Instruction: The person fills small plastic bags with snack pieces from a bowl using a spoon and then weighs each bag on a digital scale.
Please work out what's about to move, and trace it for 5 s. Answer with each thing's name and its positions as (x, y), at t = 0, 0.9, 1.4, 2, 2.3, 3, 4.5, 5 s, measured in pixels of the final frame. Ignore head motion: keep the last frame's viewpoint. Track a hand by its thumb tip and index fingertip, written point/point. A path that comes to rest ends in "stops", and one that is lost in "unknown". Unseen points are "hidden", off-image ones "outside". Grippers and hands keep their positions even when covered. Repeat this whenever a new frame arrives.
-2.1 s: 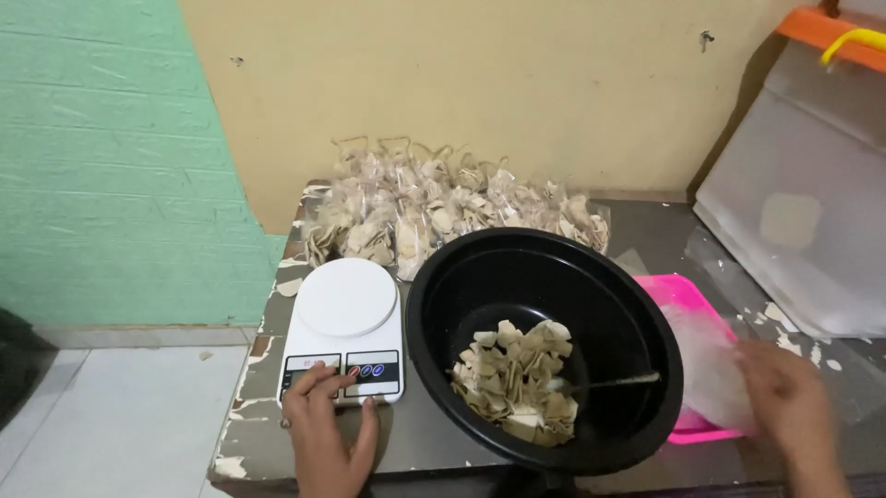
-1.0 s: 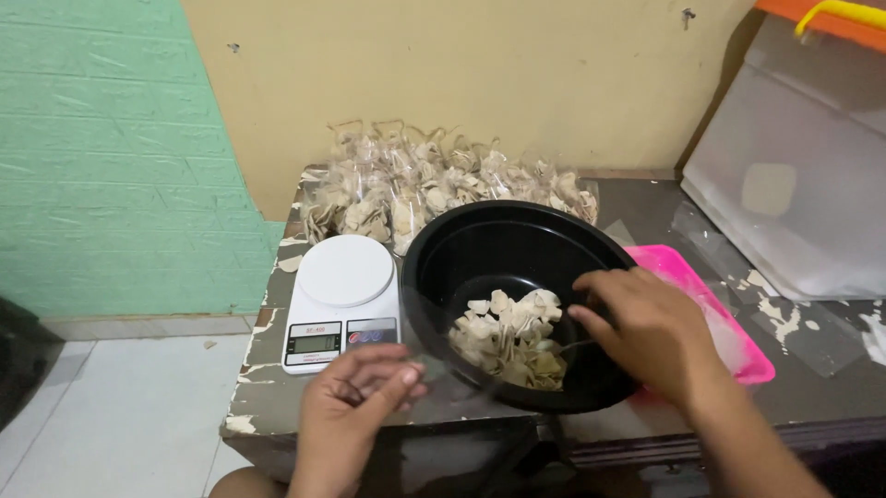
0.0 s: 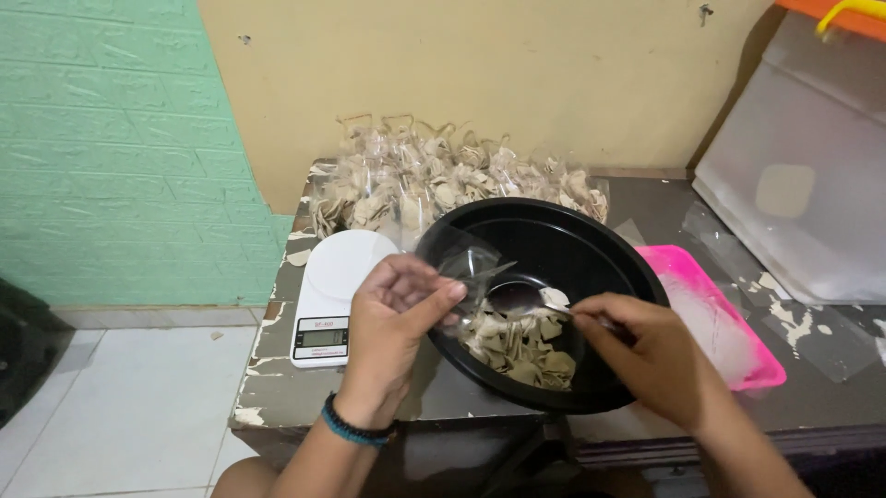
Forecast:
small clear plastic bag: (450, 279) (521, 296) (558, 248) (484, 285) (473, 271) (455, 245) (464, 230) (472, 233)
metal spoon: (551, 307) (533, 307) (560, 263) (526, 318) (525, 301) (550, 319) (559, 227) (531, 303)
left hand: (458, 294)/(435, 275) (535, 322)/(531, 292) (512, 287)/(485, 234) (488, 254)/(477, 225) (459, 241)/(422, 212) (406, 229)/(426, 231) (421, 228)/(435, 239) (423, 227)/(444, 236)
right hand: (581, 322)/(564, 319) (549, 338)/(541, 285) (593, 295)/(581, 288) (548, 332)/(553, 269) (566, 322)/(556, 276) (553, 313)/(554, 313) (600, 229)/(594, 227) (548, 299)/(541, 300)

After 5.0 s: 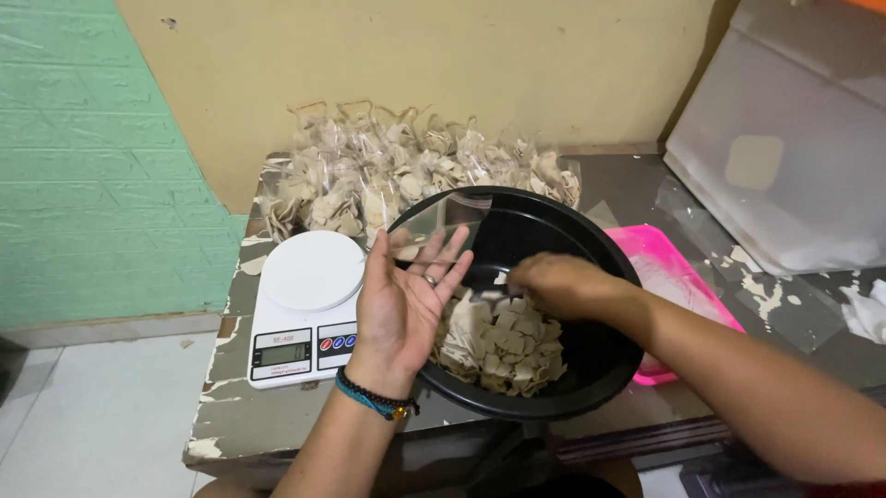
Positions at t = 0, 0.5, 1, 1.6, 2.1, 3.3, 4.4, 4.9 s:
small clear plastic bag: (435, 232) (438, 231) (436, 238) (439, 226) (428, 229) (466, 233) (465, 258) (446, 242)
metal spoon: (507, 293) (509, 337) (560, 258) (523, 197) (497, 272) (538, 213) (520, 226) (563, 227)
left hand: (381, 230)/(405, 237) (386, 231)/(405, 237) (402, 234)/(407, 229) (395, 229)/(424, 231) (397, 237)/(412, 235) (442, 239)/(450, 231) (450, 244)/(502, 239) (430, 238)/(459, 233)
right hand: (523, 291)/(516, 292) (525, 329)/(523, 334) (599, 243)/(577, 260) (564, 203)/(569, 205) (521, 270)/(511, 270) (565, 196)/(560, 203) (566, 202)/(565, 214) (593, 215)/(597, 210)

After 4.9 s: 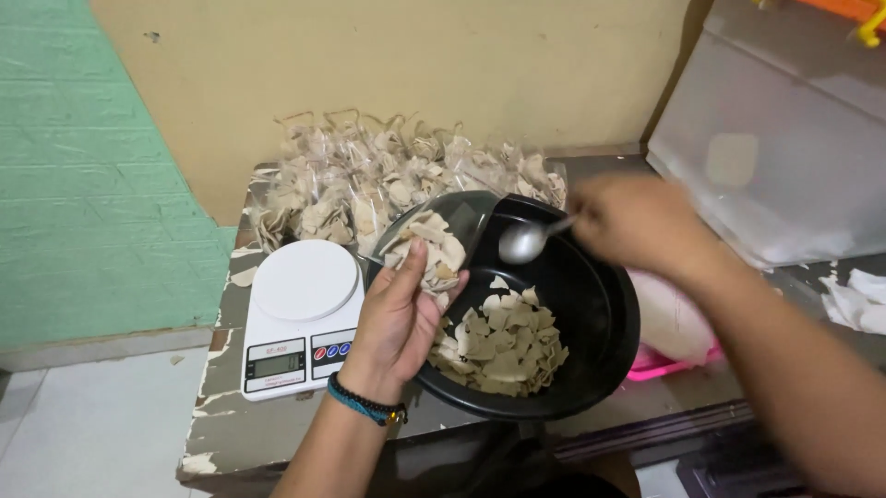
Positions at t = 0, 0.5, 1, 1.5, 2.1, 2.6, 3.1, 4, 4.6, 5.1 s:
small clear plastic bag: (435, 249) (444, 243) (441, 243) (441, 243) (439, 241) (421, 245) (426, 242) (463, 249) (451, 247) (454, 248)
metal spoon: (548, 231) (514, 316) (520, 330) (585, 240) (491, 158) (509, 271) (504, 332) (505, 192) (495, 189) (521, 198)
left hand: (419, 246)/(447, 240) (411, 240)/(440, 221) (417, 239)/(435, 219) (431, 237)/(434, 213) (399, 233)/(437, 215) (377, 235)/(421, 220) (392, 234)/(429, 221) (430, 236)/(463, 222) (432, 252)/(460, 227) (453, 258)/(470, 231)
right hand: (577, 218)/(581, 214) (524, 306)/(516, 310) (531, 312)/(520, 321) (624, 215)/(612, 233) (544, 136)/(528, 143) (528, 254)/(524, 257) (516, 313)/(510, 322) (535, 168)/(541, 189) (549, 175)/(545, 168) (590, 191)/(562, 173)

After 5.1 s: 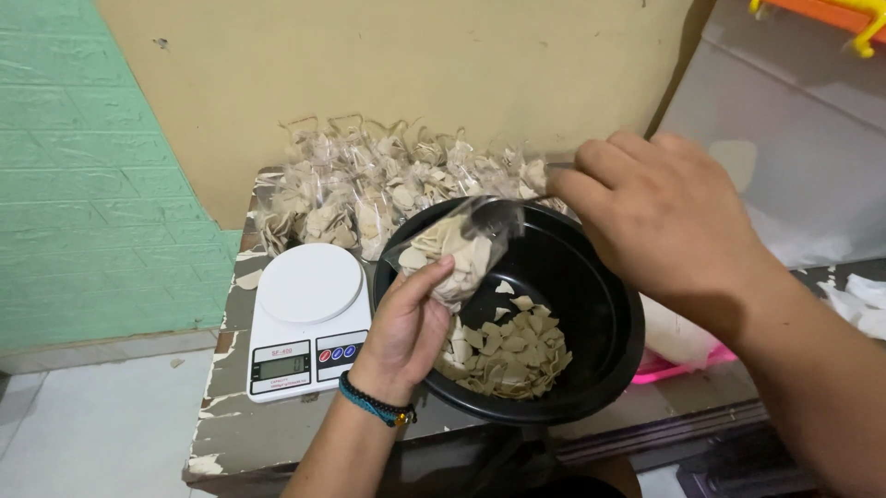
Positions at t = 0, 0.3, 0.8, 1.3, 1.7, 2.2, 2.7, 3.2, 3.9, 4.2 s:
small clear plastic bag: (453, 253) (459, 250) (458, 244) (264, 244) (299, 270) (311, 279) stops
metal spoon: (518, 205) (514, 203) (613, 217) (600, 298) (593, 307) (587, 309) (590, 305) (597, 304) stops
left hand: (451, 263)/(468, 236) (470, 268)/(474, 239) (459, 268)/(436, 221) (291, 258)/(270, 239) (316, 260)/(292, 258) (308, 262)/(283, 270) (221, 271)/(203, 277) (128, 310)/(124, 325) (290, 271)/(288, 290) (281, 273)/(279, 281)
right hand: (586, 198)/(559, 180) (576, 192)/(559, 186) (669, 235)/(656, 225) (647, 315)/(627, 309) (639, 320)/(621, 317) (632, 320)/(615, 319) (637, 320)/(618, 318) (641, 321)/(625, 315) stops

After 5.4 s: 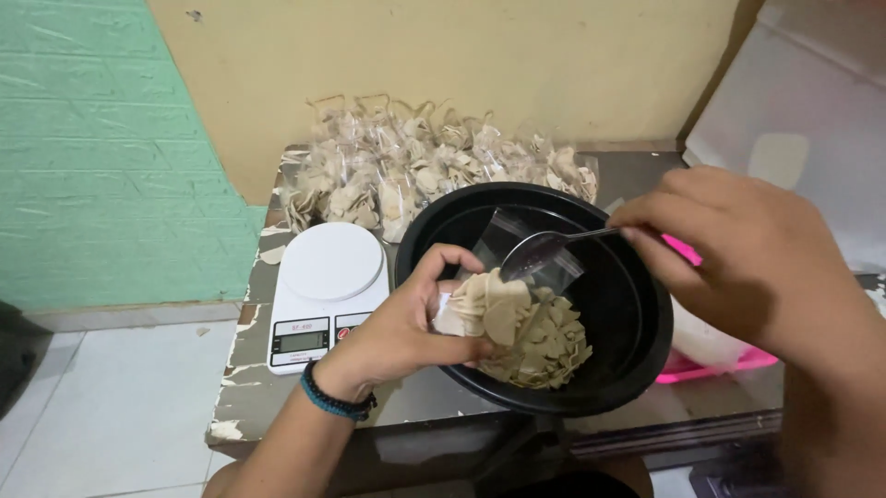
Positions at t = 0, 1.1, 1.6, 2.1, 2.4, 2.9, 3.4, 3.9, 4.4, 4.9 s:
small clear plastic bag: (496, 288) (504, 295) (444, 278) (306, 240) (309, 239) (326, 250) (325, 251) (325, 251) (326, 251) (313, 248)
metal spoon: (565, 241) (564, 282) (603, 211) (618, 263) (627, 290) (631, 305) (636, 306) (635, 306) (523, 266) (507, 286)
left hand: (490, 353)/(480, 278) (490, 352)/(491, 286) (421, 293)/(440, 256) (305, 231)/(304, 223) (291, 224)/(289, 230) (299, 243)/(300, 261) (136, 293)/(138, 298) (221, 274)/(220, 275) (296, 251)/(289, 252) (265, 246)/(275, 242)
right hand: (632, 232)/(618, 227) (601, 261)/(606, 275) (663, 200)/(651, 218) (669, 274)/(663, 276) (674, 307)/(665, 305) (678, 325)/(668, 326) (683, 327)/(672, 327) (682, 328)/(672, 325) (541, 252)/(546, 254) (519, 276)/(520, 281)

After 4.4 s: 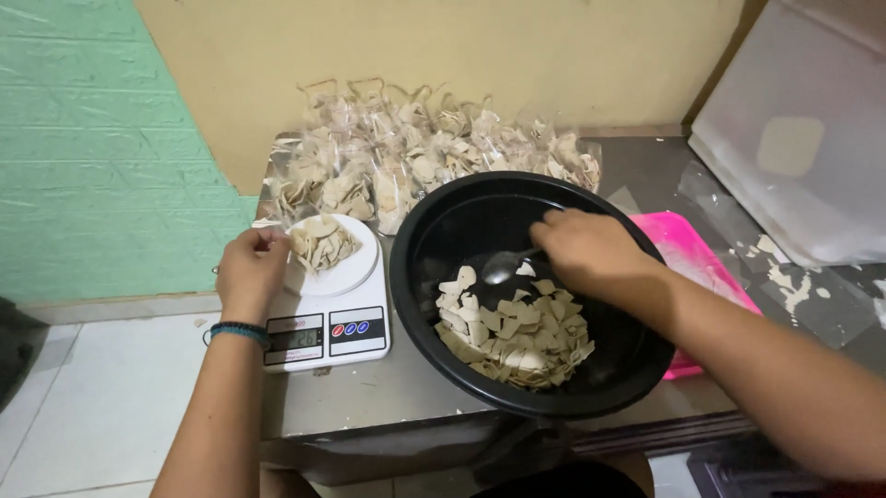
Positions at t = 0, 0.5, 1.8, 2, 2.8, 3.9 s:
small clear plastic bag: (318, 242) (303, 241) (454, 262) (390, 233) (315, 247) (314, 248)
metal spoon: (522, 257) (506, 278) (594, 153) (625, 195) (605, 284) (643, 291)
left hand: (286, 243)/(279, 243) (252, 239)/(262, 234) (444, 264)/(457, 235) (369, 215)/(386, 218) (282, 245)/(269, 276) (264, 246)/(246, 282)
right hand: (541, 243)/(547, 244) (518, 267)/(519, 273) (685, 148)/(672, 144) (699, 200)/(683, 192) (660, 290)/(644, 296) (701, 311)/(687, 312)

